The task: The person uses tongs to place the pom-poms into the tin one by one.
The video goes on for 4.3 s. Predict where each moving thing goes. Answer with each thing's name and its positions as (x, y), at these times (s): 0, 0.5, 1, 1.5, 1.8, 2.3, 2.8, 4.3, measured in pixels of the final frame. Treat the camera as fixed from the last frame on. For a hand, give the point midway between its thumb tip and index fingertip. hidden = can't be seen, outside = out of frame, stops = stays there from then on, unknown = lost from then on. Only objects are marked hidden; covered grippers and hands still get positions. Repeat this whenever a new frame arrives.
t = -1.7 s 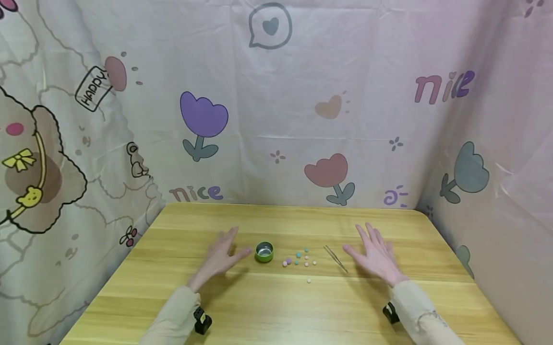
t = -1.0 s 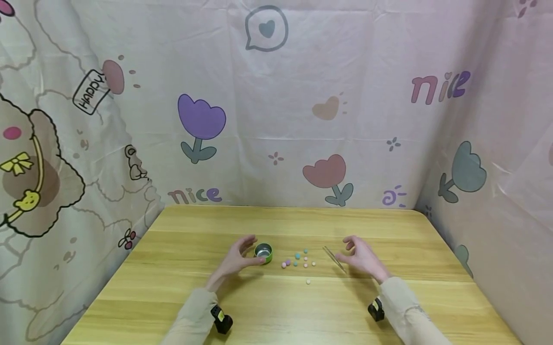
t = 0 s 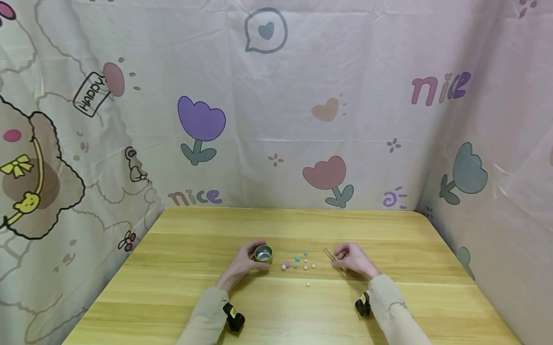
small metal tongs: (334, 259) (332, 257) (331, 257) (330, 256) (330, 254) (333, 247) (332, 249) (326, 262)
right hand: (330, 264) (330, 264) (330, 265) (329, 263) (329, 261) (329, 253) (326, 254) (325, 267)

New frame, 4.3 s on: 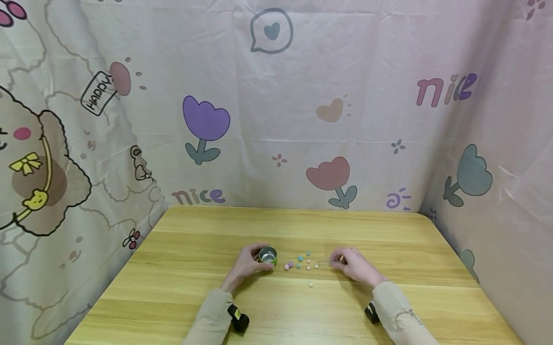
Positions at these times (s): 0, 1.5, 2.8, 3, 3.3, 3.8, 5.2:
small metal tongs: (329, 263) (329, 264) (301, 244) (296, 242) (289, 244) (285, 248) (288, 249)
small white pom-pom: (316, 266) (316, 266) (287, 247) (281, 246) (275, 248) (271, 254) hidden
right hand: (328, 268) (326, 269) (297, 249) (290, 248) (284, 249) (278, 253) (282, 253)

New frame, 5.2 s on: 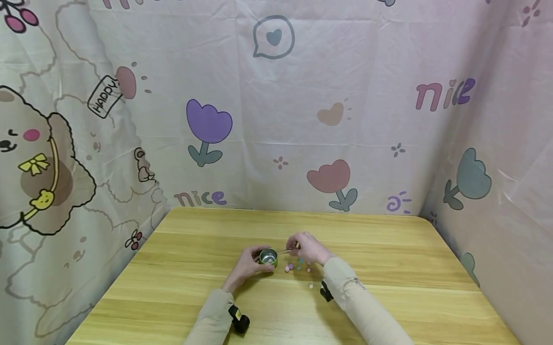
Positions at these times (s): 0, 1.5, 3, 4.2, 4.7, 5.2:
small metal tongs: (289, 250) (316, 264) (324, 282) (324, 282) (322, 279) (319, 273)
right hand: (283, 254) (309, 268) (322, 288) (320, 288) (319, 285) (314, 278)

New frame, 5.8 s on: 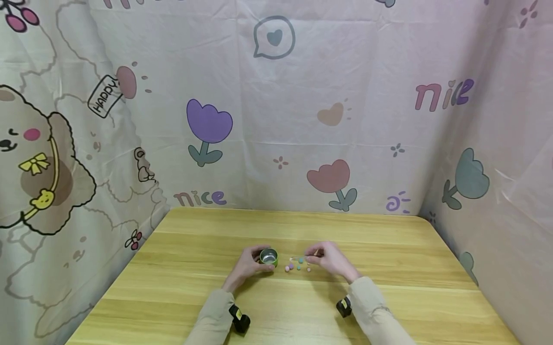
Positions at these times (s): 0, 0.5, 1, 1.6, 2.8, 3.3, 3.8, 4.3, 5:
small metal tongs: (305, 256) (293, 251) (287, 250) (287, 252) (293, 253) (310, 258) (326, 265) stops
small white pom-pom: (291, 259) (278, 252) (273, 253) hidden hidden hidden hidden hidden hidden
right hand: (299, 261) (286, 255) (281, 254) (280, 255) (286, 257) (302, 263) (322, 271) stops

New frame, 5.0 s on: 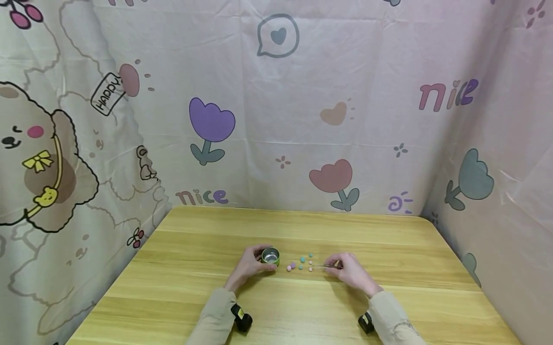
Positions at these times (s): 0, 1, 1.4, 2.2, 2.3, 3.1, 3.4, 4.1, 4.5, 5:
small metal tongs: (325, 266) (324, 267) (324, 267) (323, 263) (323, 263) (310, 254) (303, 251) (291, 250) stops
small pale pink pom-pom: (311, 269) (311, 269) (310, 269) (310, 265) (309, 264) (296, 255) (289, 252) (276, 251) (274, 254) hidden
right hand: (320, 272) (320, 273) (320, 273) (318, 270) (317, 269) (305, 258) (297, 255) (284, 254) stops

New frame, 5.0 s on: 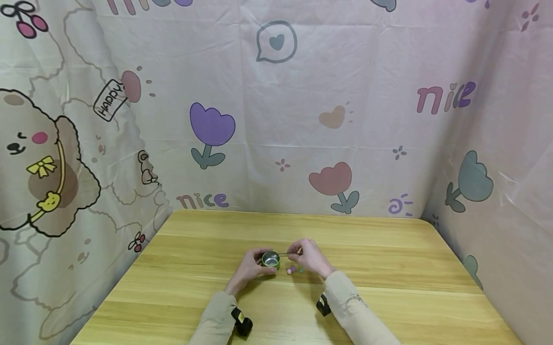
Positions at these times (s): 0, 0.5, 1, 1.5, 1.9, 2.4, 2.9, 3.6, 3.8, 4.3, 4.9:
small metal tongs: (289, 254) (288, 254) (289, 254) (291, 255) (296, 256) (301, 258) (312, 260) (323, 262) stops
right hand: (282, 259) (282, 259) (283, 259) (285, 260) (289, 262) (296, 263) (306, 264) (318, 267) stops

